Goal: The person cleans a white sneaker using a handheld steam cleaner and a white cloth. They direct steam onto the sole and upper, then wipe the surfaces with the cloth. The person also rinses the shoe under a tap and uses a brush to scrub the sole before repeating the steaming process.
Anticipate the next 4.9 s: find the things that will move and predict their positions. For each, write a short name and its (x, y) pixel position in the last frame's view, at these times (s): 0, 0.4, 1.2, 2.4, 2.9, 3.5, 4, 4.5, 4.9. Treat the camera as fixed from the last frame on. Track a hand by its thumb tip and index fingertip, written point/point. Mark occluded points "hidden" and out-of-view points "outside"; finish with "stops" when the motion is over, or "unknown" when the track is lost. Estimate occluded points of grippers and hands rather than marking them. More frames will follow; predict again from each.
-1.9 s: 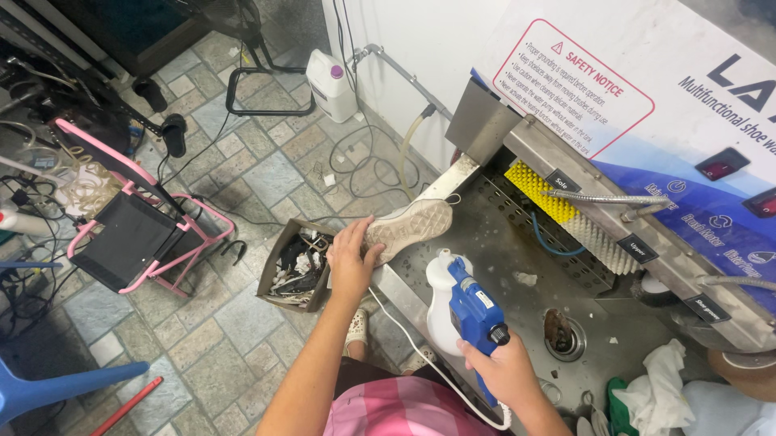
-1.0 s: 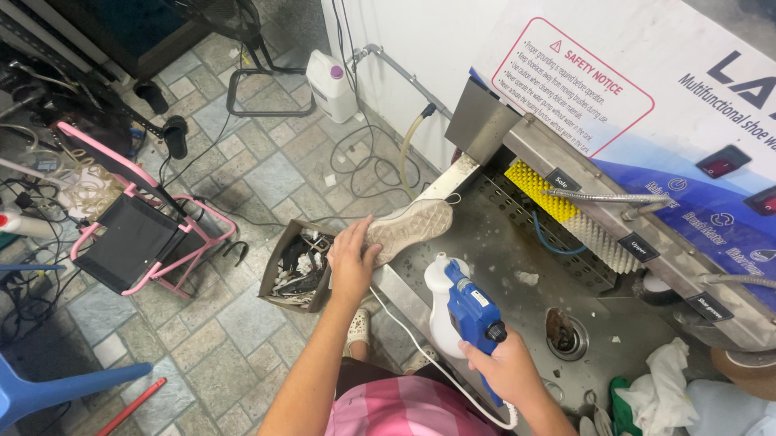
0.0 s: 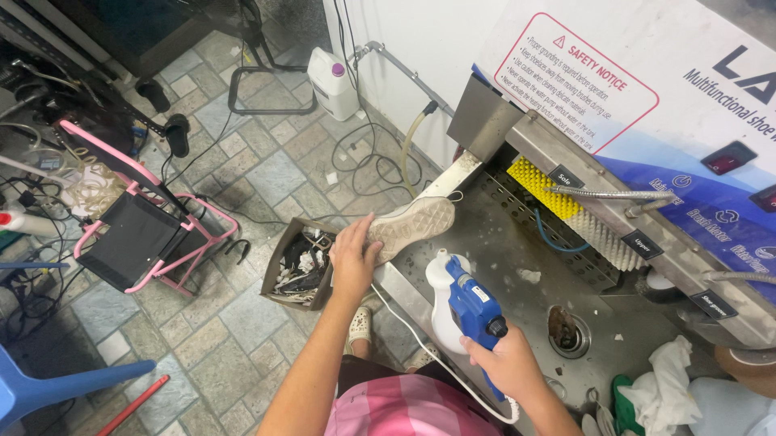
white sneaker: (409, 224) (409, 224) (411, 231) (389, 249) stops
blue and white handheld steam cleaner gun: (470, 308) (473, 309) (496, 321) (482, 333) (467, 328) (454, 329) stops
left hand: (381, 246)/(370, 216) (382, 246)/(370, 216) (406, 246)/(399, 204) (365, 251)/(328, 221) (362, 255)/(353, 242) (355, 251)/(351, 240) stops
right hand: (465, 341)/(470, 336) (466, 340)/(470, 331) (487, 355)/(491, 355) (479, 368)/(485, 365) (468, 365)/(470, 359) (450, 366)/(454, 360) (443, 363)/(450, 357) stops

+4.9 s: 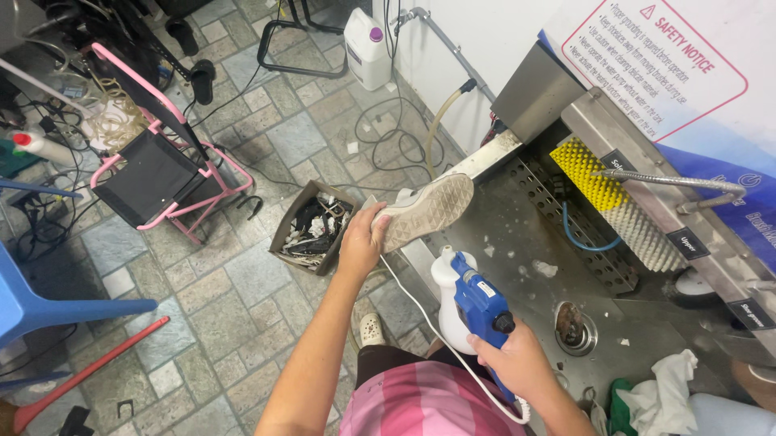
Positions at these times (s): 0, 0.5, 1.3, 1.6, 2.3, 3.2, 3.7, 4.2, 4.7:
blue and white handheld steam cleaner gun: (477, 305) (471, 293) (499, 297) (494, 295) (505, 296) (495, 295) (517, 282) (514, 275) (496, 279)
right hand: (471, 338)/(478, 328) (467, 326)/(473, 315) (492, 330)/(494, 328) (487, 328)/(493, 320) (498, 329)/(502, 324) (491, 326)/(495, 321) (507, 315)/(509, 313) (503, 306)/(506, 304) (489, 311)/(491, 307)

